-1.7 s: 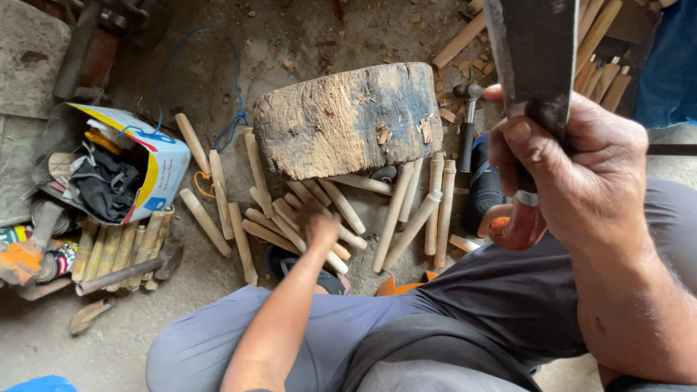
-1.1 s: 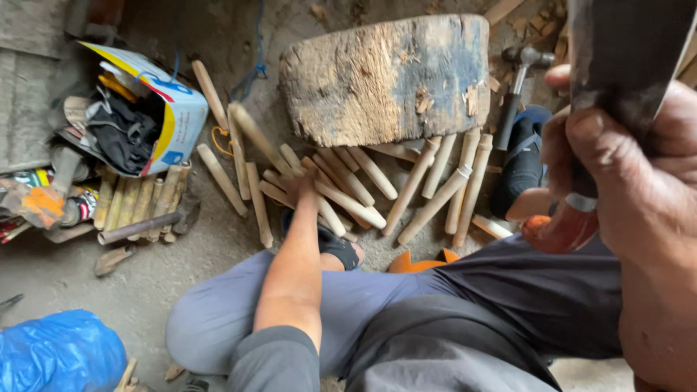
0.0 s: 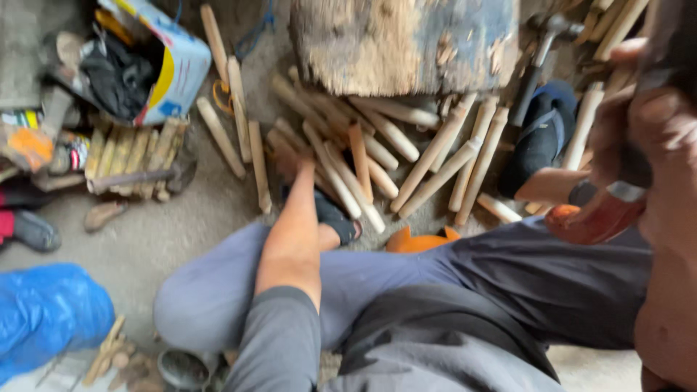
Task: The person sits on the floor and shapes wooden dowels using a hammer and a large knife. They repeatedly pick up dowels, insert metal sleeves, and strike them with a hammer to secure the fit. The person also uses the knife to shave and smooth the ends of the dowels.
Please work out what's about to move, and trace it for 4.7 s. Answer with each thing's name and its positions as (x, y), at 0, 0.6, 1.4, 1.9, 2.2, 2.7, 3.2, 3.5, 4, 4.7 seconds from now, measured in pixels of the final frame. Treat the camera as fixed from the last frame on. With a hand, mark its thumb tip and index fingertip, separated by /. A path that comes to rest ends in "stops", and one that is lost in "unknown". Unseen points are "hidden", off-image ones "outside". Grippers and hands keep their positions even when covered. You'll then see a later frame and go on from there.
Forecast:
large knife with reddish wooden handle: (664, 65) outside (606, 17) (543, 30) (556, 39) (478, 76) (447, 64) (311, 86) (283, 96) (363, 57)
wooden dowel with brown streak: hidden (338, 161) (370, 175) (382, 173) (372, 178) (346, 149) (260, 99) (275, 120) (296, 157) (305, 154)
left hand: (314, 151)/(284, 157) (351, 131)/(335, 112) (361, 137)/(341, 45) (386, 135)/(396, 68) (364, 127)/(394, 82) (293, 78)/(321, 56) (242, 114)/(194, 74) (209, 149)/(174, 138) (243, 203)/(214, 199) (259, 224)/(232, 219)
right hand: (649, 110)/(619, 73) (692, 125)/(647, 79) (575, 110)/(548, 98) (531, 124)/(512, 120) (532, 116)/(514, 103) (468, 126)/(458, 118) (459, 145)/(451, 131) (421, 174)/(416, 147) (416, 169)/(408, 144) (424, 156)/(421, 140)

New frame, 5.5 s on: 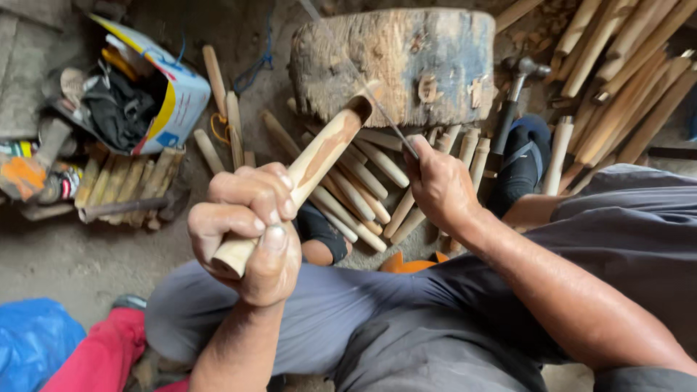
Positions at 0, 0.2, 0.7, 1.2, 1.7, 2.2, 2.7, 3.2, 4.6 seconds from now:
large knife with reddish wooden handle: (372, 100) (332, 84) (358, 75) (380, 84) (305, 84) (352, 78) (341, 74) (339, 83) (344, 76)
wooden dowel with brown streak: (306, 172) (313, 171) (313, 172) (309, 166) (304, 171) (288, 170) (289, 166) (287, 176) (295, 180)
left hand: (277, 232)/(247, 227) (291, 233)/(263, 231) (297, 229)/(269, 224) (301, 234)/(275, 231) (289, 226)/(260, 222) (251, 229)/(231, 222) (248, 228)/(229, 220) (254, 227)/(238, 215) (272, 235)/(255, 218)
right hand: (414, 157)/(412, 147) (413, 161)/(408, 146) (409, 138)/(414, 134) (409, 143)/(413, 141) (408, 153)/(401, 136) (409, 159)/(405, 149) (411, 163)/(404, 148) (408, 152)/(406, 142) (409, 150)/(409, 145)

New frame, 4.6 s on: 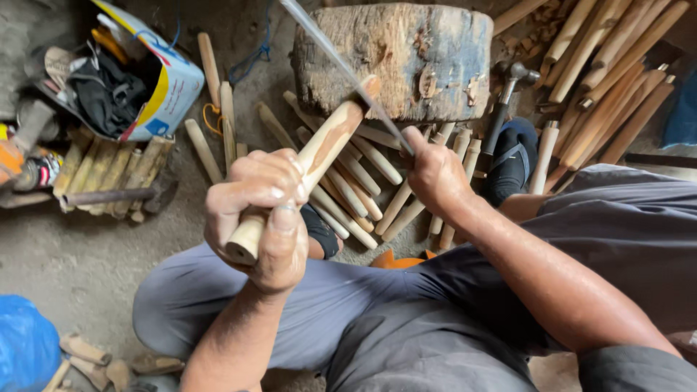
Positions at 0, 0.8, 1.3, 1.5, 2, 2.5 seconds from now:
large knife with reddish wooden handle: (351, 76) (331, 90) (393, 106) (319, 86) (322, 70) (341, 86)
wooden dowel with brown streak: (313, 163) (311, 173) (328, 169) (326, 170) (317, 164) (312, 166)
left hand: (287, 215)/(271, 198) (290, 208)/(273, 194) (327, 227)/(309, 210) (324, 222)/(306, 204) (314, 215)/(295, 199) (293, 206)/(273, 189)
right hand: (410, 152)/(410, 147) (407, 160)/(404, 148) (414, 162)/(414, 156) (409, 162)/(406, 150) (405, 167)/(403, 157) (406, 169)/(401, 153)

